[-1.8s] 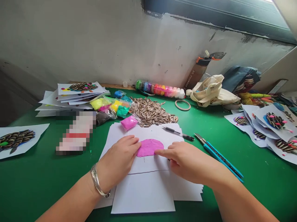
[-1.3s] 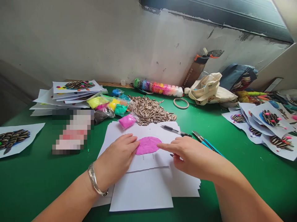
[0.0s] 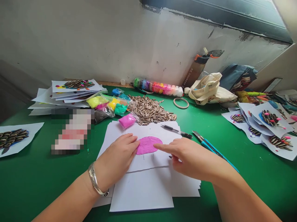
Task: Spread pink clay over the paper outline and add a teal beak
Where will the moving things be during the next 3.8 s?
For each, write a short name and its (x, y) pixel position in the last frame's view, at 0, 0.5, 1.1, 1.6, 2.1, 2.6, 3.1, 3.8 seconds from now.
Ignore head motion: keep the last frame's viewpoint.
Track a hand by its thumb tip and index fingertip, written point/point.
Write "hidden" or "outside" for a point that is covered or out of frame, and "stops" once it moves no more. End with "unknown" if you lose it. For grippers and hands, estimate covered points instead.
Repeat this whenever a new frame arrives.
left hand: (136, 147)/(140, 149) (136, 146)/(141, 149) (135, 147)/(141, 146) (132, 148)/(141, 145) (130, 148)/(141, 146) (130, 151)/(140, 150) (130, 149)/(140, 145) (129, 147)/(142, 142)
right hand: (176, 157)/(154, 148) (167, 162)/(146, 153) (160, 166)/(142, 157) (160, 164)/(141, 152) (159, 164)/(142, 151) (160, 163)/(144, 148) (159, 163)/(147, 149) (163, 156)/(150, 142)

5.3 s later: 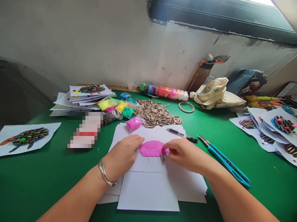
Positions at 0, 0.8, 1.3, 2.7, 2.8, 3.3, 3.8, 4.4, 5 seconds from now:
striped sunflower seed: (163, 158) hidden hidden (164, 146) (164, 146) (163, 144) (163, 145) (163, 144) (165, 136)
left hand: (135, 144)/(146, 141) (131, 150)/(142, 152) (131, 156)/(143, 152) (137, 161)/(142, 161) (137, 163)/(141, 162) (137, 165)/(141, 164) (135, 168)/(141, 165) (137, 168)/(141, 163) (137, 165)/(142, 157)
right hand: (173, 154)/(162, 152) (164, 178)/(157, 179) (163, 175)/(160, 181) (166, 142)/(160, 144) (165, 142)/(160, 143) (164, 142)/(160, 142) (165, 142)/(160, 143) (165, 142)/(160, 143) (167, 134)/(164, 134)

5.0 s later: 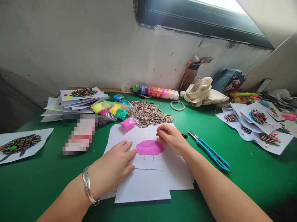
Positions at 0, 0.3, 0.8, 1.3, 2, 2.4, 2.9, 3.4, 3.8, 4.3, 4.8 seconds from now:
flattened pink clay: (150, 147) (151, 144) stops
small white paper with outline: (149, 160) (150, 156) (146, 156) (142, 156) (140, 153) (141, 153) (141, 154) (145, 157) stops
striped sunflower seed: (157, 134) (158, 133) hidden hidden hidden hidden hidden (146, 155) stops
left hand: (132, 163)/(137, 155) (136, 166)/(140, 149) (138, 166)/(140, 149) (138, 167)/(140, 149) (137, 165)/(140, 149) (138, 166)/(140, 150) (138, 166)/(141, 151) (141, 167)/(144, 151) (141, 167)/(144, 151) (141, 167)/(142, 150) (142, 162)/(142, 149)
right hand: (159, 132)/(157, 132) (160, 132)/(159, 131) (153, 152)/(148, 155) (149, 151)/(149, 159) (146, 151)/(147, 159) (147, 152)/(147, 159) (148, 154)/(149, 162) (151, 156)/(155, 163) stops

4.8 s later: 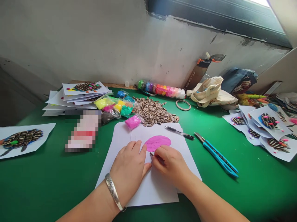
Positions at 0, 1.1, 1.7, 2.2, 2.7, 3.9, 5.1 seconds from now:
small white paper with outline: (148, 157) (161, 155) (161, 155) (158, 157) (162, 155) (163, 157) (161, 157)
striped sunflower seed: (152, 154) (169, 138) hidden hidden hidden hidden hidden
left hand: (147, 162)/(147, 149) (153, 161)/(154, 144) (151, 162)/(156, 146) (148, 149)/(148, 138) (153, 162)/(158, 147) (152, 162)/(157, 150) (151, 161)/(157, 151)
right hand: (156, 157)/(162, 163) (173, 140)/(176, 145) (171, 136)/(170, 138) (177, 139)/(174, 144) (175, 136)/(172, 136) (177, 141)/(169, 139) (173, 145)/(168, 149)

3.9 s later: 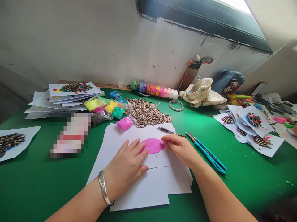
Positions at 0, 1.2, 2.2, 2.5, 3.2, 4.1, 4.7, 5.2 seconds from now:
flattened pink clay: (153, 146) (151, 146) (152, 146) (152, 145) (147, 147) stops
small white paper with outline: (155, 158) (153, 159) (153, 159) (153, 159) (153, 159) (144, 161) (148, 157) (145, 158)
left hand: (144, 165)/(149, 151) (143, 163)/(149, 152) (142, 160)/(150, 152) (141, 160)/(150, 152) (131, 150)/(138, 151) (134, 148)/(140, 149) (127, 129)/(130, 127) (128, 126)/(126, 120)
right hand: (168, 142)/(161, 140) (164, 146)/(160, 150) (167, 162)/(159, 163) (166, 162)/(158, 163) (147, 163)/(145, 167) (157, 144)/(152, 143) (164, 136)/(161, 138) (163, 137)/(160, 139)

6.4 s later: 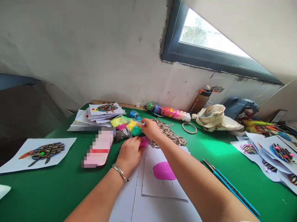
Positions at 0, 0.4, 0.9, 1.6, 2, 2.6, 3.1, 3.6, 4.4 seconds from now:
bag of teal clay: (137, 130) (145, 127) (151, 141) (159, 153) (158, 154) (157, 154) (159, 154) (159, 155) (159, 157)
left hand: (143, 144)/(145, 142) (145, 141)/(144, 135) (154, 147)/(151, 140) (165, 157)/(160, 158) (163, 156)/(159, 158) (162, 156)/(159, 159) (166, 157)/(161, 160) (168, 157)/(162, 162) (166, 158)/(160, 163)
right hand: (143, 125)/(141, 122) (154, 123)/(151, 123) (162, 140)/(161, 140) (169, 154)/(169, 153) (167, 158)/(167, 157) (170, 160)/(171, 163) (167, 157)/(166, 157) (163, 159)/(163, 163) (166, 166)/(169, 163)

